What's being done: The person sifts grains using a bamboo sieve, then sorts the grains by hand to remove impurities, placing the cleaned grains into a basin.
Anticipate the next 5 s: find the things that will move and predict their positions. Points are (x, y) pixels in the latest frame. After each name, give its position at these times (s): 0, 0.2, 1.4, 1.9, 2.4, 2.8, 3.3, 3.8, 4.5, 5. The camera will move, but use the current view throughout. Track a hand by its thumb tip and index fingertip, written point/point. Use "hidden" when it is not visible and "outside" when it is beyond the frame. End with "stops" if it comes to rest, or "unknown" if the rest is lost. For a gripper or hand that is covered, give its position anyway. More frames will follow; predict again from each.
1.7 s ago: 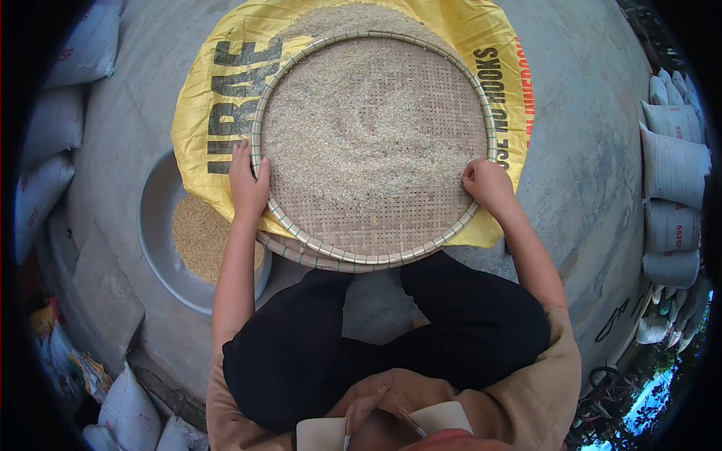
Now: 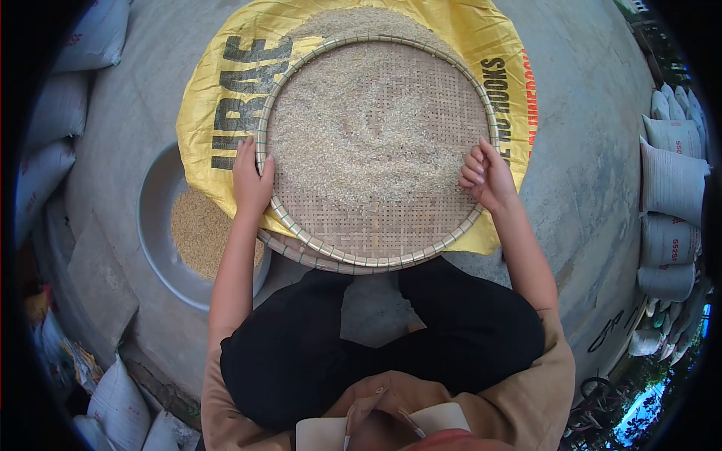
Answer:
right hand: (483, 141)/(476, 156) (462, 150)/(456, 166) (430, 197)/(437, 195) (479, 156)/(476, 173) (335, 143)/(326, 158) (181, 199)/(202, 179) (447, 194)/(453, 185) (444, 203)/(450, 198) (373, 168)/(370, 147) (391, 191)/(391, 183)

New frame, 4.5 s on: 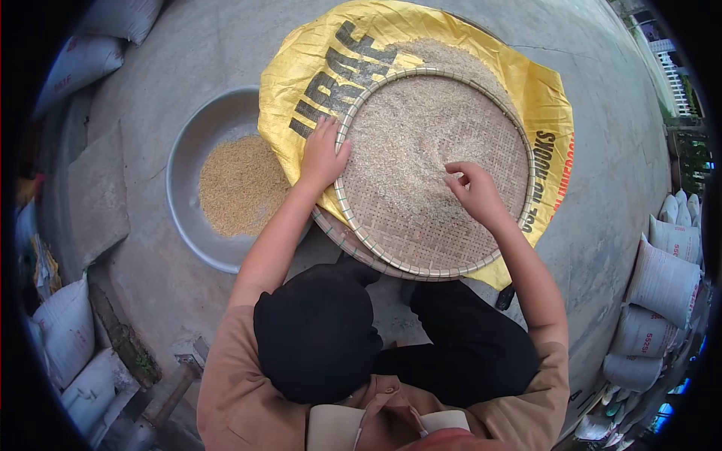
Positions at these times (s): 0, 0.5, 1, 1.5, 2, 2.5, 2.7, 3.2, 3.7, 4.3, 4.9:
right hand: (443, 185)/(444, 168) (442, 211)/(444, 204) (442, 199)/(446, 195) (441, 215)/(441, 209) (412, 171)/(406, 166) (409, 192)/(410, 183) (406, 197)/(408, 187) (410, 183)/(409, 182) (407, 191)/(405, 188) (353, 143)/(337, 144) (370, 169)/(371, 167)

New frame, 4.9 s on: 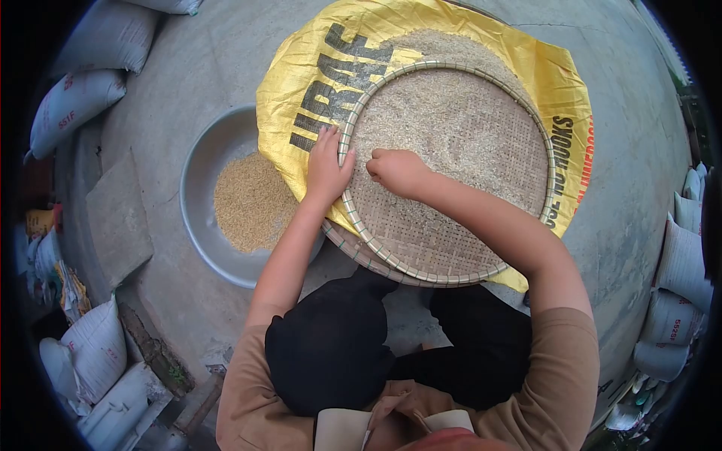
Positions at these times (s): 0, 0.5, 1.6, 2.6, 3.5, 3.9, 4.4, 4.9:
right hand: (377, 178)/(378, 175) (359, 146)/(345, 136) (405, 156)/(406, 154) (410, 150)/(413, 148) (405, 151)/(403, 149) (405, 149)/(405, 148) (415, 143)/(409, 136) (408, 151)/(406, 149)

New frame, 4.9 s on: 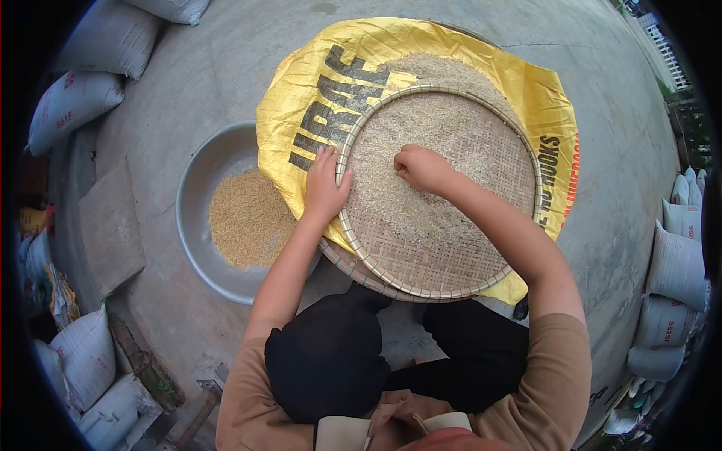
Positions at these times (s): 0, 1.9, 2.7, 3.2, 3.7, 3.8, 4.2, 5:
right hand: (402, 172)/(401, 170) (395, 174)/(397, 172) (407, 171)/(405, 168) (401, 169)/(405, 167) (406, 160)/(401, 156) (411, 171)/(405, 170) (402, 177)/(399, 173) (329, 166)/(319, 160)

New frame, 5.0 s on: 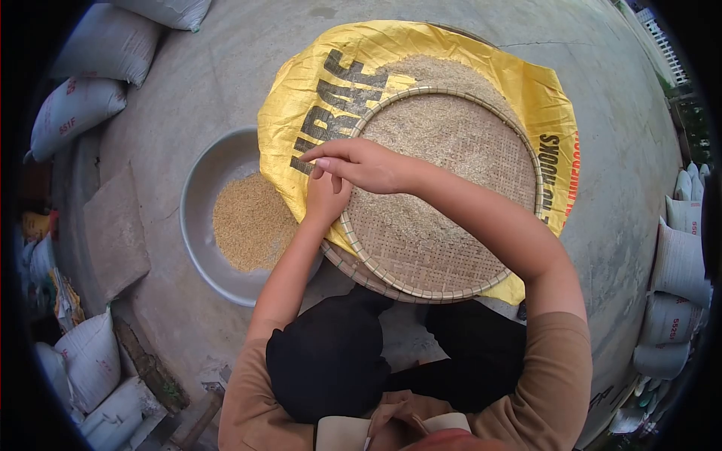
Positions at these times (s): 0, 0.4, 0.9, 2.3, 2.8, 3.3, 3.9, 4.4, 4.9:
right hand: (328, 169)/(318, 164) (394, 158)/(392, 154) (390, 166)/(390, 163) (416, 212)/(413, 211) (409, 215)/(411, 210) (351, 189)/(333, 170) (453, 220)/(453, 213) (447, 222)/(448, 217) (450, 215)/(452, 212)

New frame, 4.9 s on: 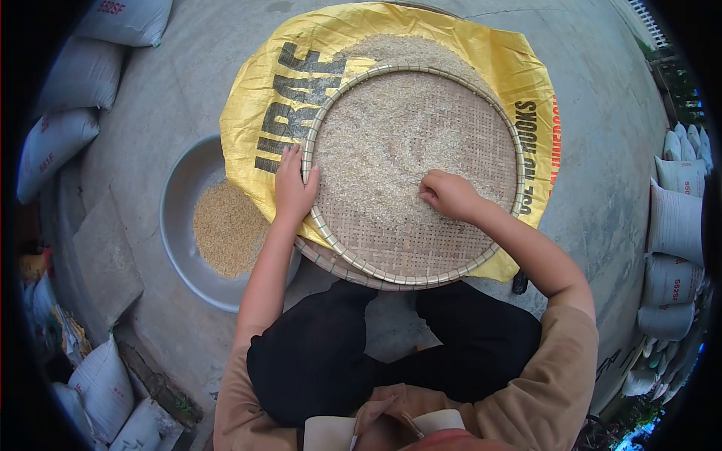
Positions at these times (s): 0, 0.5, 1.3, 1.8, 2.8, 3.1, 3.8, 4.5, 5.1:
right hand: (424, 196)/(427, 193) (421, 196)/(424, 194) (422, 197)/(425, 195) (423, 194)/(425, 192) (406, 194)/(405, 192) (412, 202)/(407, 192) (407, 192)/(407, 189) (409, 179)/(410, 177) (381, 134)/(380, 125)

